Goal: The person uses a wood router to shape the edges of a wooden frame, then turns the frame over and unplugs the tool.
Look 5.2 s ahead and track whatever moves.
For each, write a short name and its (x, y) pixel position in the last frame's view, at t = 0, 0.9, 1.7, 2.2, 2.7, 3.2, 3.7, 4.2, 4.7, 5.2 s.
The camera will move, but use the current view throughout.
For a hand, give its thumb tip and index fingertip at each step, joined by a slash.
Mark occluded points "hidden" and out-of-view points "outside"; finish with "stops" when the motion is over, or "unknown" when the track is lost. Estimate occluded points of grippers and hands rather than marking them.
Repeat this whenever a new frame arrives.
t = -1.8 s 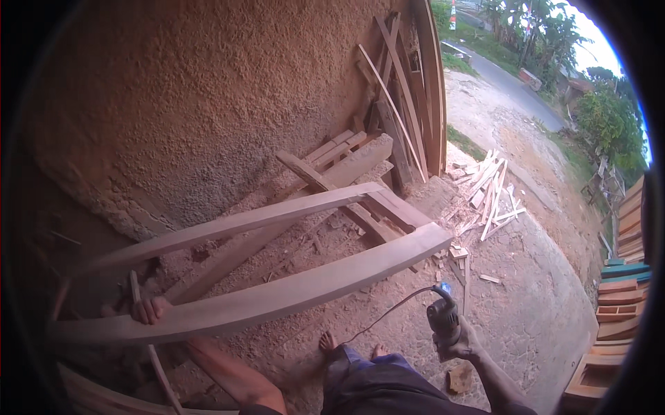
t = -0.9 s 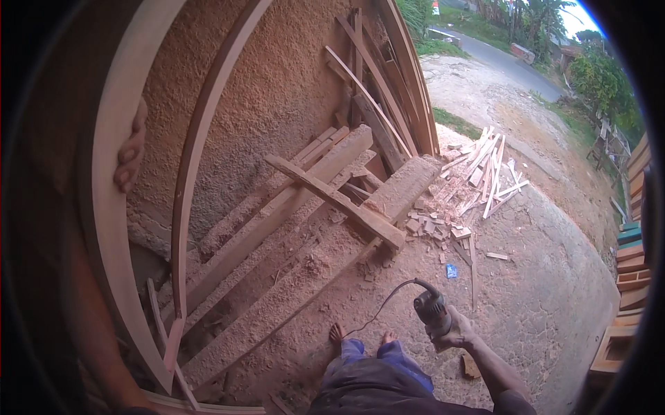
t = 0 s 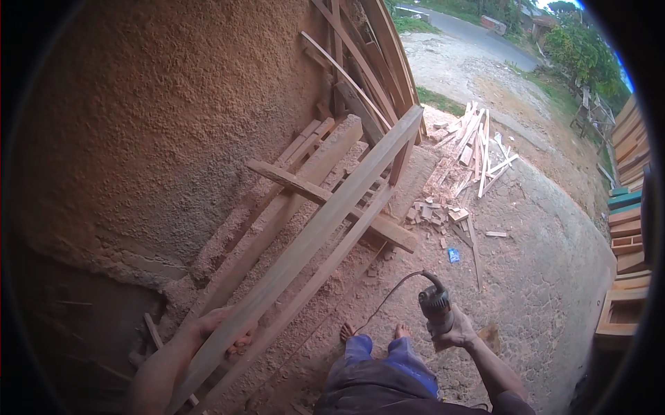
curved wooden frame: (306, 265) (262, 281) (282, 284) (280, 259) (273, 282) (246, 333) stops
corded handheld wood router: (437, 312) (423, 307) (424, 295) (408, 295) (376, 280) (356, 282) (321, 299) (302, 313) (243, 368) (203, 392)
thin straight wooden batten: (166, 358) (166, 358) (166, 358) (166, 358) (166, 358) (166, 358) (166, 358) (177, 379) (182, 378) (182, 386)
left hand: (245, 317)/(251, 330) (245, 320)/(256, 281) (216, 343)/(230, 326) (213, 261)/(213, 271) (232, 294)/(224, 288) (286, 357)/(271, 330) (237, 408)/outside outside/(228, 414) (229, 412)/(224, 412) (191, 411)/outside
right hand: (431, 339)/(439, 316) (416, 337)/(421, 318) (418, 327)/(420, 300) (402, 332)/(404, 310) (379, 317)/(375, 296) (351, 309)/(346, 302) (314, 325)/(314, 326) (306, 317)/(310, 329) (264, 393)/(253, 377) (216, 395)/(191, 382)

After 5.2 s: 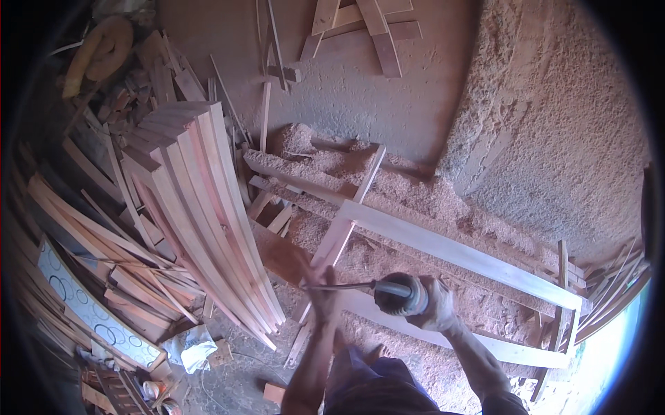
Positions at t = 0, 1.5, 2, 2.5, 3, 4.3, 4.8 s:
corded handheld wood router: (403, 296) (364, 221) (354, 245) (339, 268) (342, 273) (369, 221) (365, 214)
left hand: (344, 275)/(318, 257) (359, 225)/(366, 217) (347, 247)/(353, 236) (333, 263)/(341, 261) (330, 291)/(337, 269) (331, 294)/(333, 249) (329, 294)/(330, 251)
right hand: (406, 314)/(417, 280) (346, 228)/(361, 205) (335, 253)/(353, 229) (322, 277)/(341, 256) (328, 274)/(340, 257) (352, 226)/(370, 210) (356, 223)/(367, 213)

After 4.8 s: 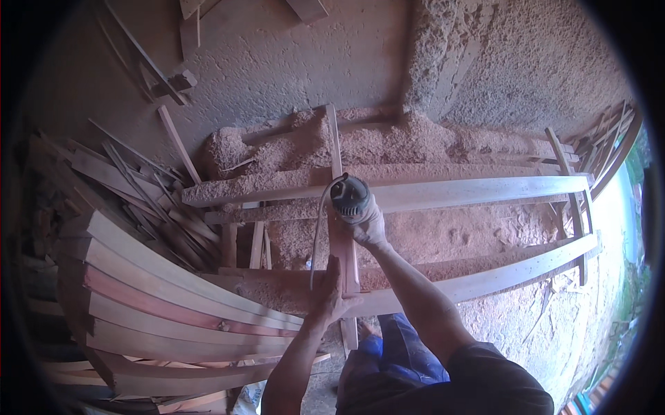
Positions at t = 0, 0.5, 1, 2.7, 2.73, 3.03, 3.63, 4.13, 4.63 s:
corded handheld wood router: (351, 200) (369, 206) (359, 212) (356, 275) (355, 276) (353, 274) (366, 279) (426, 275) (431, 280)
left hand: (360, 302)/(333, 259) (357, 308)/(333, 261) (343, 312)/(296, 293) (363, 295)/(334, 281) (361, 294)/(333, 280) (352, 289)/(335, 279) (385, 287)/(356, 289) (434, 284)/(403, 288) (432, 287)/(412, 288)
right hand: (347, 216)/(353, 197) (352, 220)/(367, 198) (345, 229)/(353, 207) (353, 303)/(341, 273) (353, 304)/(339, 274) (361, 309)/(334, 280) (384, 301)/(348, 278) (442, 295)/(406, 278) (441, 297)/(412, 284)

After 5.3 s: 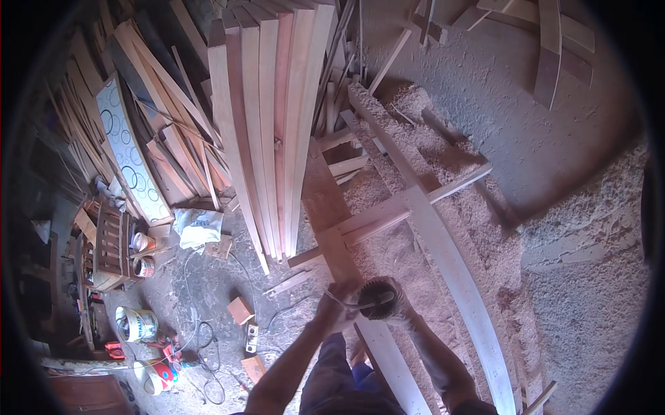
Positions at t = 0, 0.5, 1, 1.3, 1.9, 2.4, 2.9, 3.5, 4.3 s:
corded handheld wood router: (377, 299) (387, 303) (380, 278) (377, 267) (362, 252) (355, 243) (354, 242) (385, 223) (365, 232)
left hand: (356, 303)/(355, 276) (331, 238)/(333, 231) (337, 245)/(331, 229) (346, 265)/(332, 227) (340, 281)/(342, 235) (344, 272)/(339, 232) (343, 252)/(348, 230) (372, 239)/(379, 223) (357, 225)/(369, 224)
right hand: (364, 316)/(371, 285) (369, 311)/(374, 282) (364, 280)/(363, 266) (356, 279)/(362, 255) (340, 269)/(349, 240) (334, 260)/(345, 231) (331, 259)/(349, 229) (360, 239)/(379, 216) (346, 253)/(358, 219)

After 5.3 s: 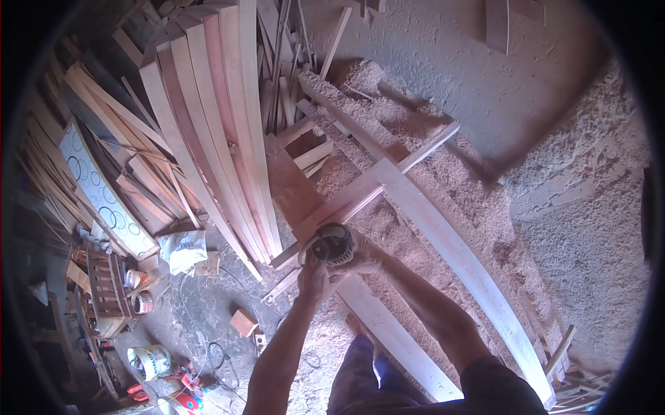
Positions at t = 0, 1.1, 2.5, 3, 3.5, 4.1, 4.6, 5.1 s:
corded handheld wood router: (334, 246) (396, 311) (437, 365) (432, 355) (415, 336) (393, 306) (378, 288) (351, 250)
left hand: (340, 261)/(332, 244) (394, 323)/(392, 308) (403, 346)/(387, 331) (398, 348)/(386, 333) (398, 351)/(383, 338) stops
right hand: (333, 274)/(324, 228) (392, 338)/(391, 298) (428, 384)/(441, 364) (418, 365)/(428, 346) (398, 351)/(407, 327) (381, 328)/(388, 297) (367, 313)/(375, 279) (344, 284)/(349, 249)

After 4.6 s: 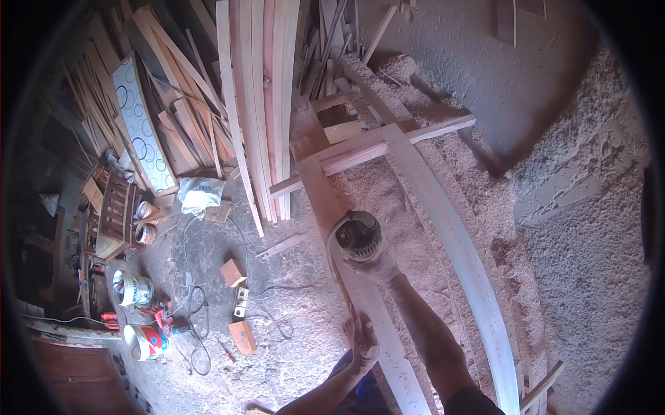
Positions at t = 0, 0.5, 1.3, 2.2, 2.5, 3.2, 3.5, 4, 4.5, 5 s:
corded handheld wood router: (359, 237) (343, 195) (395, 327) (341, 203) (373, 267) (401, 335) (409, 357) (422, 390) (432, 413) outside
left hand: (368, 321)/(352, 305) (370, 320)/(352, 304) (401, 340)/(383, 311) (351, 250)/(344, 218) (379, 302)/(376, 269) (399, 360)/(403, 334) (410, 382)/(410, 355) (421, 408)/(422, 388) outside/(429, 405) (413, 413)/(406, 398)
right hand: (342, 259)/(358, 226) (327, 224)/(342, 196) (387, 353)/(387, 312) (340, 241)/(340, 209) (369, 303)/(369, 261) (393, 372)/(397, 334) (400, 390)/(405, 355) outside/(422, 385) outside/(434, 409) outside

